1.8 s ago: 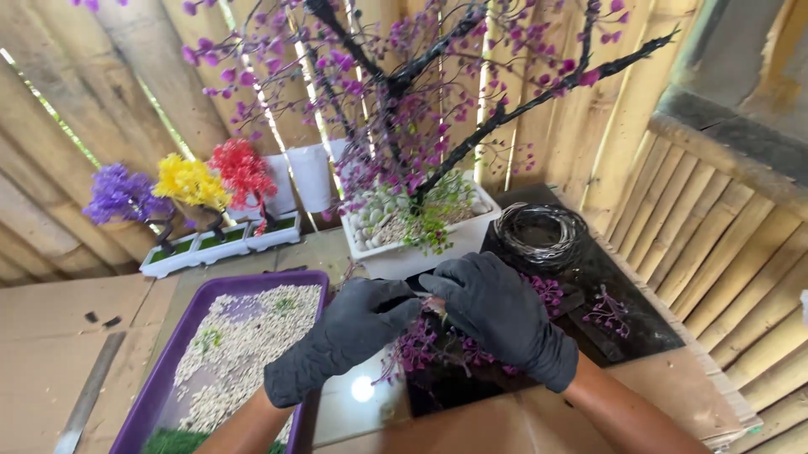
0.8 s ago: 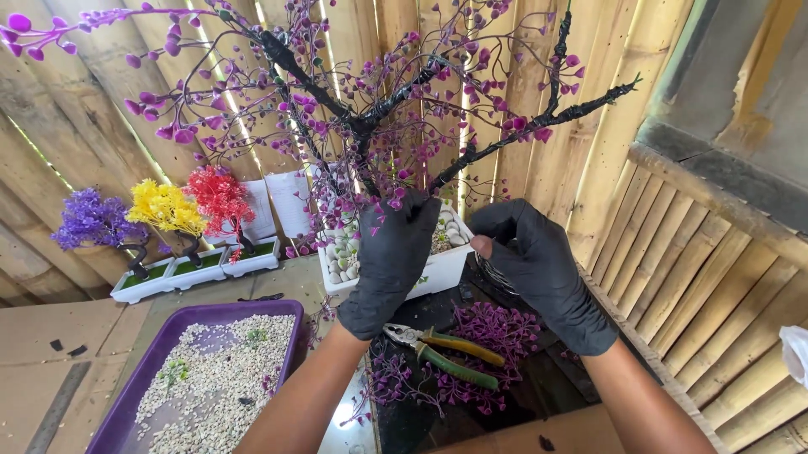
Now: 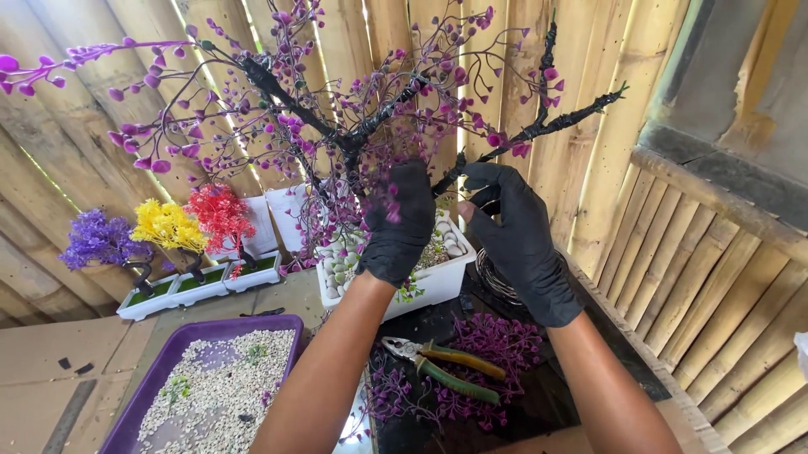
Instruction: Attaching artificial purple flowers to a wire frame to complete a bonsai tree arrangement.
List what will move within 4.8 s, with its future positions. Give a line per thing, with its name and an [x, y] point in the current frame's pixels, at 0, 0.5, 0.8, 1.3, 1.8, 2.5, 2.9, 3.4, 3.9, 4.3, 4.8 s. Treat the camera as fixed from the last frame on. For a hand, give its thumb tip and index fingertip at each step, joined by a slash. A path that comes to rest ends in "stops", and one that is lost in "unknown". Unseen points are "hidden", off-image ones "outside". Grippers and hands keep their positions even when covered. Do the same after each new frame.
purple flower sprig: [389, 202] [365, 199] [373, 207] [370, 211] [370, 209] [369, 208] [370, 206] stops
left hand: [431, 169]/[424, 171] [431, 160]/[425, 180] [427, 163]/[420, 176] [429, 165]/[423, 177] [432, 165]/[419, 184] [429, 174]/[423, 189] [435, 178]/[427, 190] [426, 185]/[420, 184] stops
right hand: [458, 196]/[475, 171] [448, 189]/[468, 150] [437, 194]/[466, 155] [435, 203]/[464, 160] [445, 198]/[468, 159] [444, 199]/[468, 160] [448, 196]/[467, 163] stops

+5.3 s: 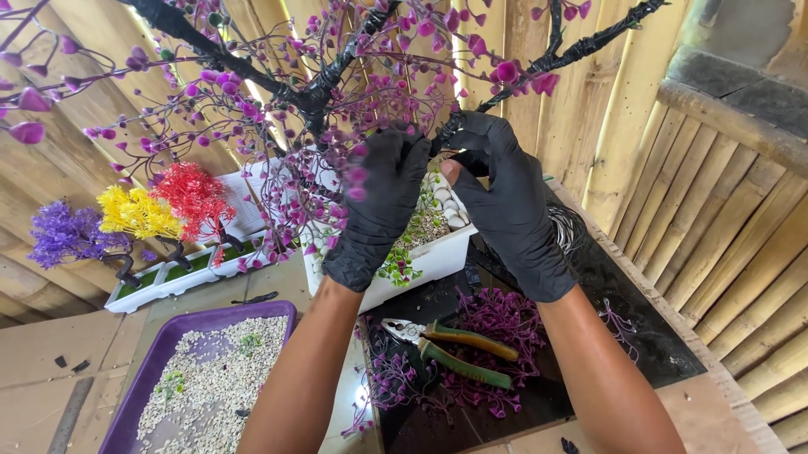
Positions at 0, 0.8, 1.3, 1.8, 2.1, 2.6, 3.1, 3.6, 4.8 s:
purple flower sprig: [356, 174] [360, 174] [358, 179] [385, 160] [355, 168] [344, 192] hidden hidden hidden
purple flower sprig: hidden hidden hidden hidden hidden hidden hidden [276, 328] [318, 346]
left hand: [429, 141]/[412, 148] [427, 141]/[421, 147] [423, 137]/[419, 148] [404, 157]/[396, 149] [421, 130]/[401, 118] [407, 209]/[392, 172] [288, 347]/[282, 354] [278, 399]/[277, 404] [317, 362]/[311, 362]
right hand: [435, 160]/[459, 120] [442, 158]/[466, 113] [440, 160]/[466, 114] [434, 157]/[457, 111] [431, 163]/[451, 117] [429, 167]/[447, 118] [451, 235]/[445, 196] [427, 352]/[420, 328] [391, 414]/[383, 387]

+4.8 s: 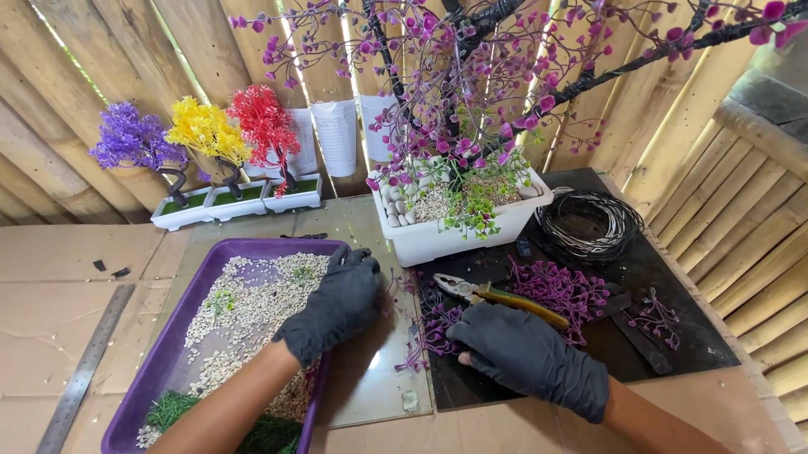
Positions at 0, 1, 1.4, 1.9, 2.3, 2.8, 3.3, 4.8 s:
purple flower sprig: [394, 285] [415, 294] [415, 287] [415, 277] [422, 287] [425, 294] [477, 272] [588, 56]
left hand: [386, 302]/[377, 301] [408, 299]/[403, 292] [390, 301]/[394, 297] [388, 303]/[380, 291] [408, 306]/[404, 291] [400, 319]/[396, 308] [480, 288]/[472, 273] [540, 114]/[536, 87]
right hand: [462, 357]/[453, 333] [451, 335]/[452, 325] [463, 334]/[452, 307] [461, 336]/[453, 312] [436, 300]/[440, 272] [457, 298]/[468, 291] [486, 293]/[487, 292] [587, 58]/[595, 65]

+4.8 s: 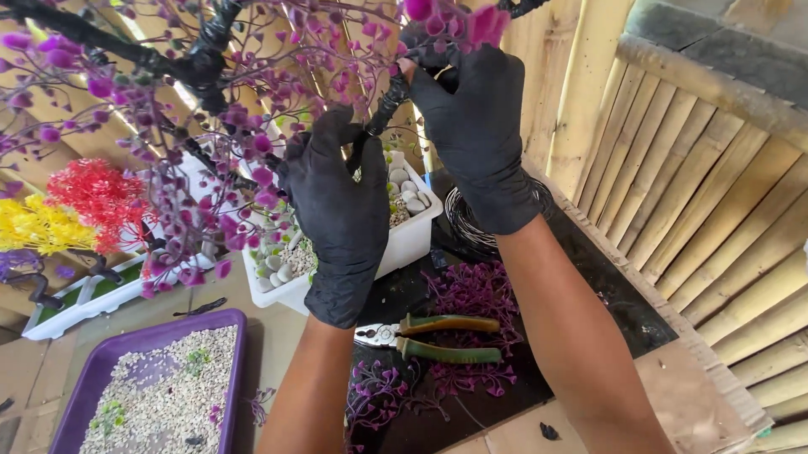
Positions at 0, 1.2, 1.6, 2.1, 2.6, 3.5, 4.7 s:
purple flower sprig: [410, 53] [419, 39] [427, 39] [438, 43] [437, 52] [422, 50] [405, 56]
left hand: [369, 140]/[348, 113] [375, 137]/[362, 120] [374, 140]/[364, 121] [378, 140]/[365, 123] [377, 140]/[362, 120] [371, 136]/[352, 114] [371, 141]/[341, 132]
right hand: [402, 60]/[419, 63] [397, 64]/[429, 12] [399, 63]/[420, 27] [390, 68]/[398, 53] [399, 80]/[412, 70] [402, 104]/[416, 49] [375, 73]/[390, 73]

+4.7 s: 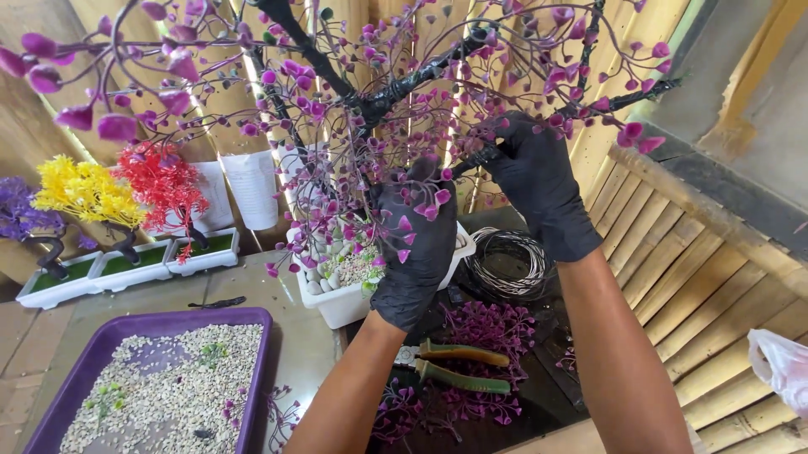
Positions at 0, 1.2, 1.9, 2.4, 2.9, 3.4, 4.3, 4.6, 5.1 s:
purple flower sprig: hidden [376, 435] [376, 435] [410, 439] [371, 397] [672, 214] [611, 271] [606, 238] [570, 211]
left hand: [457, 185]/[441, 173] [343, 423]/[330, 409] [334, 446]/[332, 442] [328, 451]/[318, 445] [326, 449]/[316, 436] [478, 317]/[454, 284] [511, 234]/[507, 230] [485, 214]/[476, 209] [461, 199]/[453, 185]
right hand: [468, 133]/[478, 135] [380, 432]/[381, 407] outside/[421, 430] [464, 419]/[460, 410] [493, 362]/[489, 351] [565, 239]/[567, 236] [516, 219]/[519, 209] [511, 193]/[515, 190] [499, 157]/[500, 163]

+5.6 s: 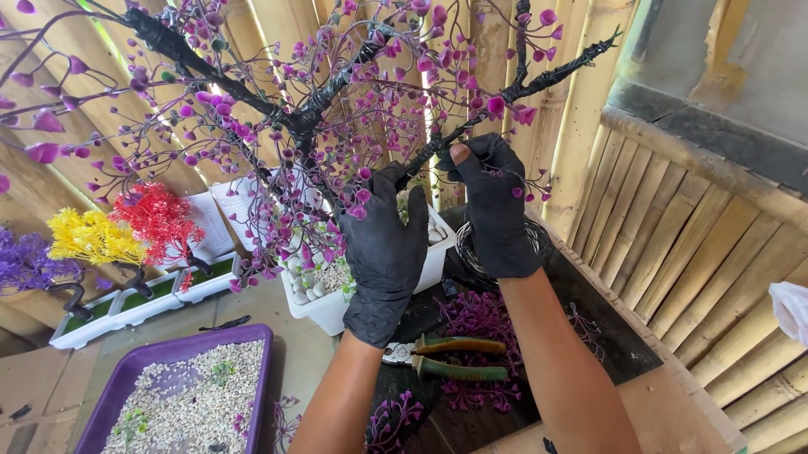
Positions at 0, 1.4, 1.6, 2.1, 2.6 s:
purple flower sprig: [528, 187] [520, 185] [515, 198] stops
left hand: [416, 194]/[408, 178] [418, 207]/[395, 183] [418, 202]/[391, 174] [436, 344]/[425, 332] [269, 414]/[278, 384]
right hand: [453, 141]/[456, 148] [447, 151]/[453, 152] [472, 179]/[472, 152] [497, 298]/[515, 300] outside/[365, 447]

